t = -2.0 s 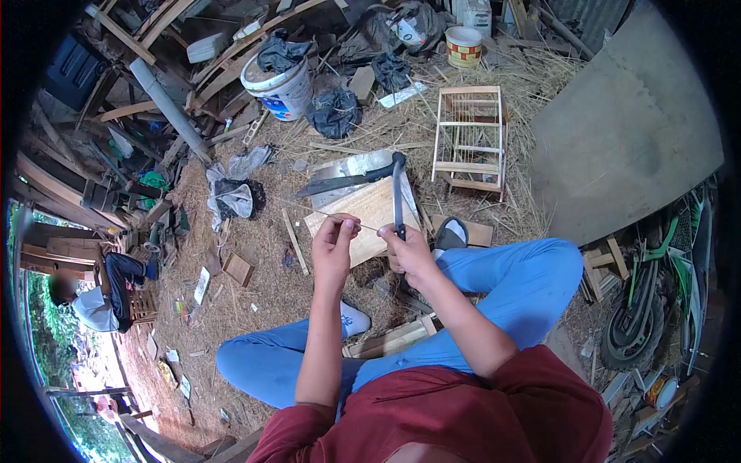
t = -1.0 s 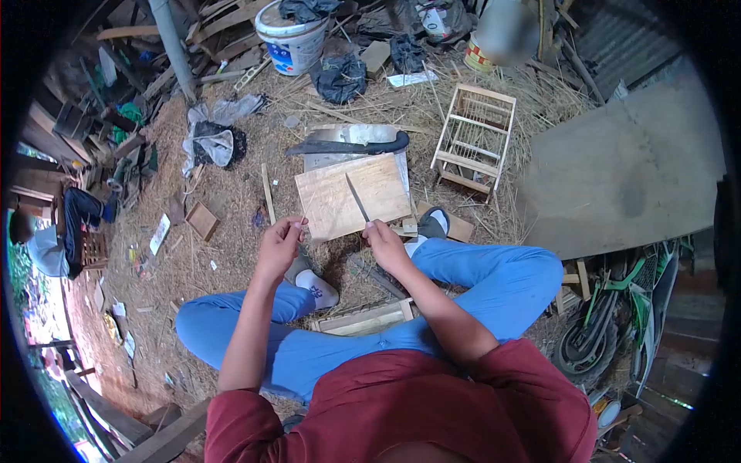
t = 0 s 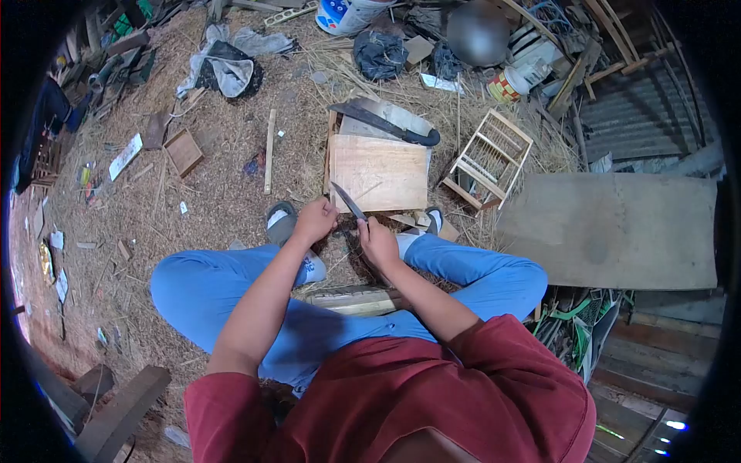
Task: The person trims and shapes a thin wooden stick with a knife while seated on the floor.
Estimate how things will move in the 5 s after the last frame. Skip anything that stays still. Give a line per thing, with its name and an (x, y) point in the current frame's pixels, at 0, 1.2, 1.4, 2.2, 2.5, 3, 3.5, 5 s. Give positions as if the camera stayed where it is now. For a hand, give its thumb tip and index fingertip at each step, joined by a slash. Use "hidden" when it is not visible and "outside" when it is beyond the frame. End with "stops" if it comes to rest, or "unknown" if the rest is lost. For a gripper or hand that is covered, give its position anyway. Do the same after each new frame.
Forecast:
knife with black handle: (355, 210) (382, 202) (363, 211) (361, 207) (365, 206) (371, 202) (363, 211) (380, 201)
right hand: (360, 222)/(369, 231) (383, 212)/(385, 228) (372, 219)/(380, 234) (365, 219)/(373, 232) (370, 216)/(376, 231) (374, 216)/(382, 231) (373, 220)/(382, 235) (382, 211)/(387, 228)

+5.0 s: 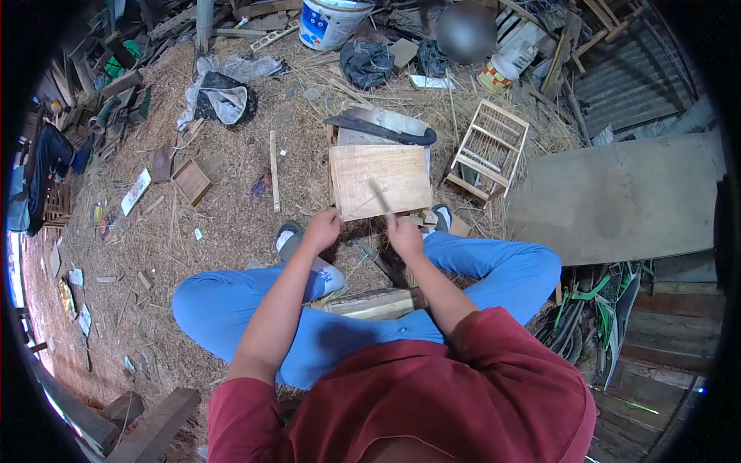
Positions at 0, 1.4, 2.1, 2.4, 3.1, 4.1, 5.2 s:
knife with black handle: (384, 205) (378, 205) (357, 220) (377, 210) (355, 226) (387, 200) (372, 220)
right hand: (387, 213)/(395, 229) (380, 216)/(391, 230) (364, 228)/(378, 238) (382, 220)/(393, 234) (363, 232)/(377, 242) (390, 210)/(396, 226) (386, 223)/(390, 237)

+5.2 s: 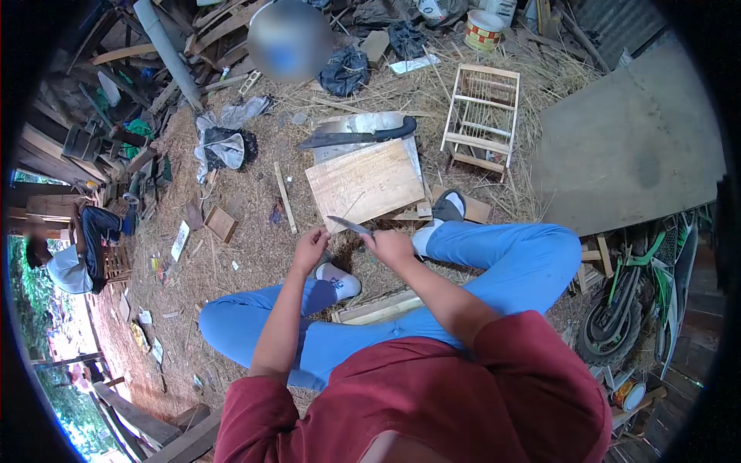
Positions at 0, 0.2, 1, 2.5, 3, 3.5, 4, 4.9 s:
knife with black handle: (357, 229) (366, 214) (394, 151) (284, 79) (303, 103) (294, 111) (291, 105) (287, 105)
thin wooden stick: (346, 212) (345, 215) (354, 189) (265, 59) (289, 66) (278, 75) (281, 77) (273, 82)
left hand: (329, 235)/(328, 239) (328, 234)/(329, 240) (320, 211)/(323, 218) (257, 110)/(282, 116) (282, 114)/(307, 131) (275, 122)/(297, 137) (272, 120)/(291, 147) (276, 132)/(290, 134)
right hand: (367, 229)/(382, 240) (370, 223)/(384, 236) (395, 150)/(385, 175) (300, 87)/(332, 81) (318, 108)/(350, 97) (308, 117)/(346, 95) (303, 113)/(340, 90) (300, 111)/(335, 93)

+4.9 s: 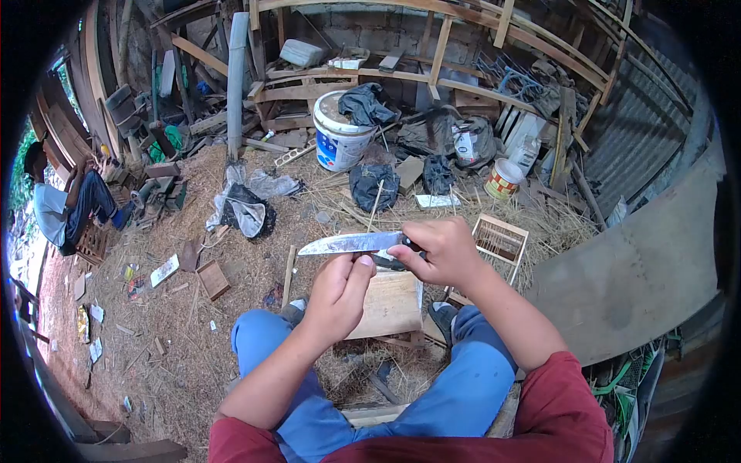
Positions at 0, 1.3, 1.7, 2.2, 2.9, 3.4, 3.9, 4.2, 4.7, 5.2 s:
left hand: (364, 261)/(370, 264) (370, 250)/(368, 266) (367, 246)/(362, 270) (365, 243)/(360, 258) (372, 243)/(364, 264) (372, 244)/(362, 270) (367, 246)/(371, 252) (366, 246)/(366, 267) (374, 248)/(373, 267) (367, 243)/(369, 267)

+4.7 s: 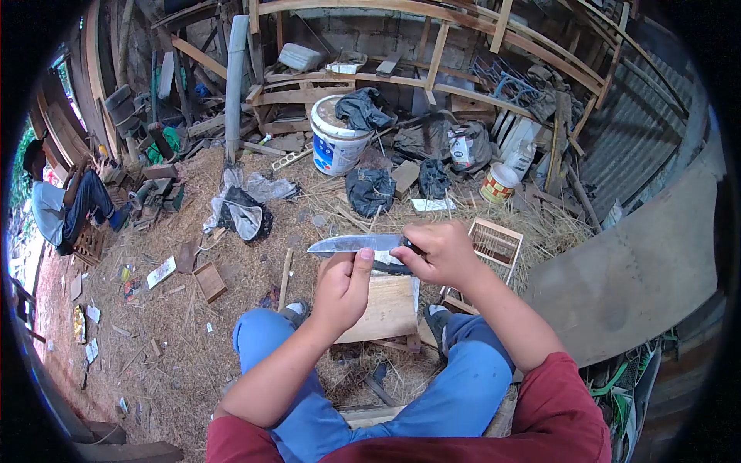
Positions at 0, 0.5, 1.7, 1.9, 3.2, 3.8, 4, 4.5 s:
knife with black handle: (383, 242) (384, 236) (414, 197) (393, 229) (410, 201) (377, 240) (389, 219) (382, 236)
left hand: (370, 249)/(369, 268) (364, 244)/(365, 268) (364, 243)/(370, 259) (365, 241)/(374, 248) (369, 243)/(376, 256) (364, 246)/(369, 248) stops
right hand: (392, 253)/(419, 249) (394, 248)/(422, 245) (424, 210)/(437, 220) (399, 241)/(422, 242) (416, 215)/(431, 227) (387, 250)/(412, 249) (399, 227)/(421, 233) (394, 245)/(417, 242)

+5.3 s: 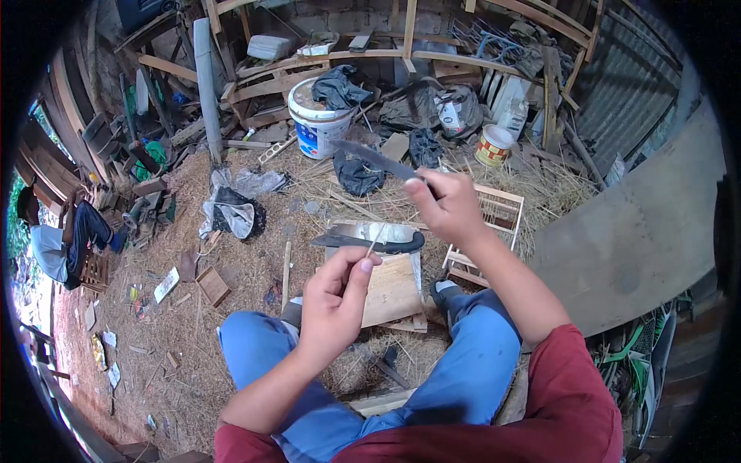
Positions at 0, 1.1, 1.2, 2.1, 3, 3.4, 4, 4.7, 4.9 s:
knife with black handle: (402, 171) (428, 200) (421, 217) (425, 225) (434, 181) (431, 166) (360, 212) (351, 228) (339, 230)
thin wooden stick: (374, 242) (388, 219) (391, 225) (414, 212) (402, 219) (360, 179) (326, 193) (315, 215) (303, 216)
left hand: (362, 264)/(371, 264) (386, 237)/(398, 242) (389, 236)/(403, 240) (405, 239)/(417, 246) (399, 244)/(409, 250) (357, 204)/(370, 206) (320, 216)/(327, 230) (314, 244)/(320, 254) (300, 245)/(308, 260)
right hand: (401, 185)/(415, 195) (438, 212)/(454, 217) (435, 227)/(456, 228) (438, 237)/(465, 236) (436, 209)/(459, 212) (437, 181)/(454, 196) (363, 225)/(395, 226) (358, 241)/(394, 237) (345, 245)/(386, 239)

